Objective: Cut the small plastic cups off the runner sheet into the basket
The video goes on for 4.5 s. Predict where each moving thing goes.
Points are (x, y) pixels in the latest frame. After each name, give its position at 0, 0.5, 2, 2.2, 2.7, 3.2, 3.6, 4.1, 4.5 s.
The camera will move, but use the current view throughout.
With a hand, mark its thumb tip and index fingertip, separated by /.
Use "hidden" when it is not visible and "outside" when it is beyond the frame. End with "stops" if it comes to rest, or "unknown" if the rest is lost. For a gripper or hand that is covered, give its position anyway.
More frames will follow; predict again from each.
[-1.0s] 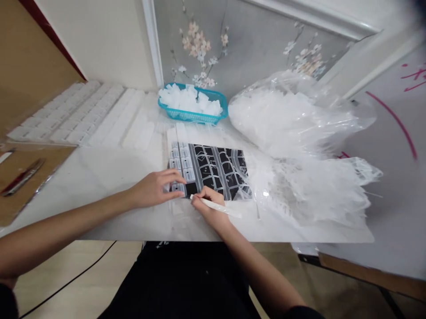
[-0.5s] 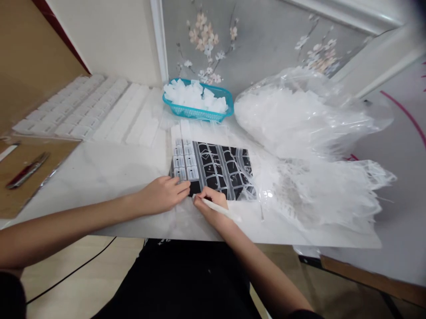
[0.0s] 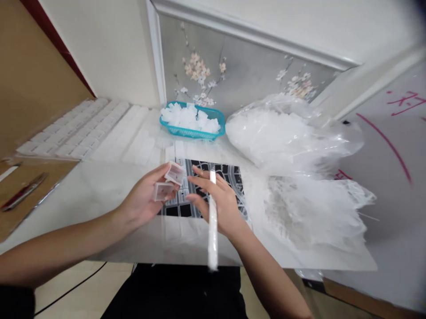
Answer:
white craft knife: (213, 217) (237, 194) (307, 168) (276, 184) (219, 210) (217, 209) (221, 212) (216, 218) (207, 218)
small translucent plastic cup: (162, 191) (191, 175) hidden hidden hidden hidden hidden hidden hidden
small translucent plastic cup: (176, 174) (208, 150) hidden hidden hidden hidden hidden hidden hidden
small translucent plastic cup: (185, 194) (185, 194) (185, 194) (185, 194) (180, 193) (175, 191) (162, 182) (147, 171) (153, 171)
small translucent plastic cup: (172, 196) (172, 196) (172, 196) (172, 196) (172, 196) (172, 196) (172, 196) (172, 196) (175, 187)
left hand: (172, 165)/(178, 168) (201, 140)/(206, 146) (215, 88)/(215, 95) (206, 121)/(207, 119) (185, 204)/(196, 194) (174, 173)/(178, 181) (182, 199)/(185, 182) (148, 164)/(148, 166) (170, 207)/(177, 202)
right hand: (190, 195)/(188, 182) (212, 161)/(207, 162) (297, 130)/(278, 116) (246, 158)/(242, 160) (196, 201)/(199, 205) (196, 201)/(199, 205) (198, 200)/(201, 204) (197, 202)/(197, 204) (183, 207)/(187, 214)

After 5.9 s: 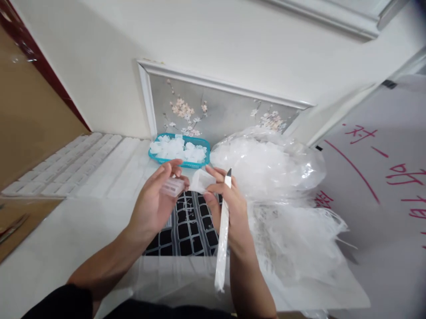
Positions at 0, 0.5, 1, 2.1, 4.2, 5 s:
white craft knife: (224, 230) (211, 197) (204, 202) (205, 210) (234, 250) (197, 232)
small translucent plastic cup: (173, 187) (179, 172) (189, 173) hidden hidden hidden
small translucent plastic cup: (201, 182) (208, 178) (199, 180) hidden (214, 206) hidden
left hand: (172, 167)/(180, 163) (178, 166)/(191, 170) (187, 169)/(193, 164) (192, 193)/(196, 194) (202, 215)/(208, 222) (192, 143)/(194, 143)
right hand: (207, 194)/(203, 196) (208, 186)/(210, 177) (200, 191)/(196, 193) (196, 196)/(195, 198) (224, 213)/(216, 209) (181, 221)/(180, 225)

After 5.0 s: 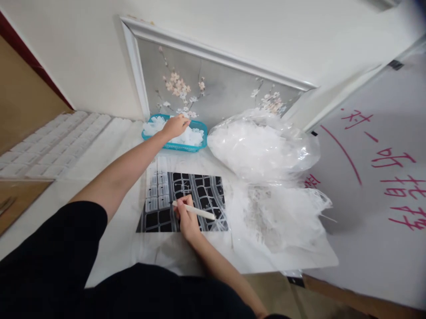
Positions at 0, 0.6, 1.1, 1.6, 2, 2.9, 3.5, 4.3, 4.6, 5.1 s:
white craft knife: (196, 211) (194, 215) (190, 219) (195, 217) (184, 223) (201, 214) (215, 189) (208, 183) (208, 183) (259, 195)
small translucent plastic cup: (164, 202) hidden hidden (123, 185) (126, 186) (134, 187) (174, 169) (174, 154) (179, 155) hidden
small translucent plastic cup: (152, 204) (152, 204) (152, 204) (152, 204) (149, 195) (142, 171) (190, 152) (183, 147) (188, 148) (194, 108)
left hand: (189, 124)/(190, 125) (169, 201)/(175, 197) (167, 204)/(171, 201) (123, 178)/(128, 176) (154, 212)/(161, 206) (139, 165)/(143, 167) (180, 149)/(189, 153) (157, 138)/(181, 145) (173, 145)/(185, 140) (199, 115)/(197, 109)
right hand: (180, 202)/(179, 205) (178, 207)/(182, 213) (177, 208)/(180, 214) (176, 207)/(180, 210) (167, 212)/(172, 218) (184, 183)/(175, 176) (198, 169)/(190, 168) (183, 171)/(186, 163) (191, 165)/(187, 164) (260, 170)/(241, 147)

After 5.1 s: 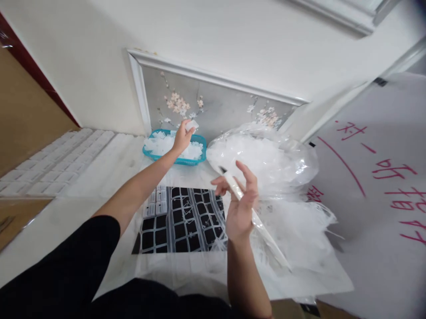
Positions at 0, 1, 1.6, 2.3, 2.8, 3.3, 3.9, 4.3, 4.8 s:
white craft knife: (254, 217) (187, 223) (181, 223) (177, 222) (187, 218) (215, 213) (204, 199) (204, 195) (214, 194)
small translucent plastic cup: (160, 208) hidden (130, 205) (134, 202) (139, 199) (176, 180) (172, 177) (178, 177) hidden
small translucent plastic cup: (150, 211) (150, 211) (150, 211) (153, 197) (156, 181) (196, 174) (181, 172) (186, 174) (193, 171)
left hand: (197, 131)/(195, 126) (163, 216)/(171, 211) (145, 205)/(148, 201) (140, 198)/(145, 204) (149, 176)/(155, 176) (175, 163)/(183, 164) (170, 160)/(178, 156) (179, 162)/(191, 162) (184, 181)/(192, 174)
right hand: (253, 191)/(235, 167) (171, 215)/(175, 220) (162, 217)/(166, 221) (160, 219)/(165, 224) (165, 197)/(165, 182) (195, 186)/(195, 185) (181, 191)/(183, 178) (184, 187)/(183, 182) (192, 182)/(196, 180)

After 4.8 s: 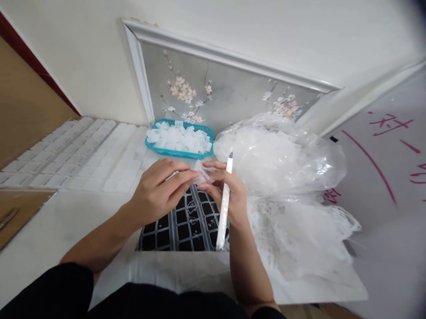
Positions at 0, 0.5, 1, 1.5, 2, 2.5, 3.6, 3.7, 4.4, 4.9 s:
white craft knife: (225, 200) (220, 202) (226, 207) (246, 207) (248, 211) (247, 220) (232, 204) (224, 209) (198, 205) (194, 207)
small translucent plastic cup: (201, 173) (202, 172) (203, 171) (221, 173) (212, 181) (209, 186) hidden hidden hidden hidden
left hand: (190, 183)/(199, 177) (188, 190)/(195, 187) (179, 168)/(180, 167) (167, 157)/(165, 162) (200, 197)/(204, 172) (193, 189)/(198, 173) (187, 133)/(184, 134) (188, 130)/(184, 133) (174, 188)/(178, 183) (168, 201)/(175, 196)
right hand: (199, 185)/(205, 182) (196, 190)/(198, 189) (202, 184)/(204, 185) (221, 184)/(220, 183) (218, 196)/(220, 193) (211, 198)/(213, 189) (212, 178)/(211, 169) (204, 187)/(204, 176) (181, 197)/(186, 201) (179, 198)/(183, 203)

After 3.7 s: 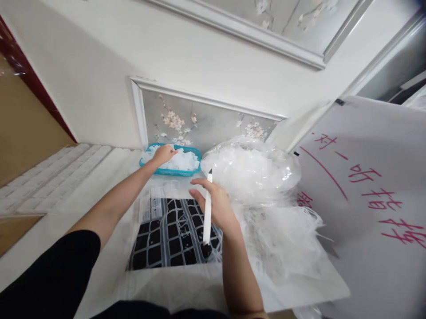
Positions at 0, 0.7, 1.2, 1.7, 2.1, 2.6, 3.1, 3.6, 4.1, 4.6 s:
white craft knife: (208, 207) (188, 217) (185, 220) (180, 224) (179, 223) (173, 228) (167, 234) (189, 215) (206, 212) (211, 210)
small translucent plastic cup: (156, 213) hidden hidden (146, 209) (129, 205) (130, 203) (132, 200) (135, 195) (166, 190) (164, 189)
small translucent plastic cup: (146, 214) (146, 214) (146, 214) (146, 214) (146, 214) (143, 210) (140, 206) (149, 181) (188, 182) (187, 183)
left hand: (178, 152)/(174, 154) (166, 202)/(170, 198) (159, 217)/(166, 212) (143, 190)/(145, 195) (135, 200)/(136, 200) (144, 224)/(152, 218) (136, 201)/(132, 203) (143, 173)/(148, 174) (170, 170)/(176, 172) (180, 194)/(185, 177)
right hand: (191, 190)/(191, 183) (173, 211)/(177, 214) (170, 212)/(174, 218) (168, 216)/(173, 222) (163, 216)/(167, 221) (156, 221)/(160, 226) (155, 224)/(159, 231) (169, 195)/(165, 183) (188, 190)/(183, 191) (188, 191)/(186, 189)

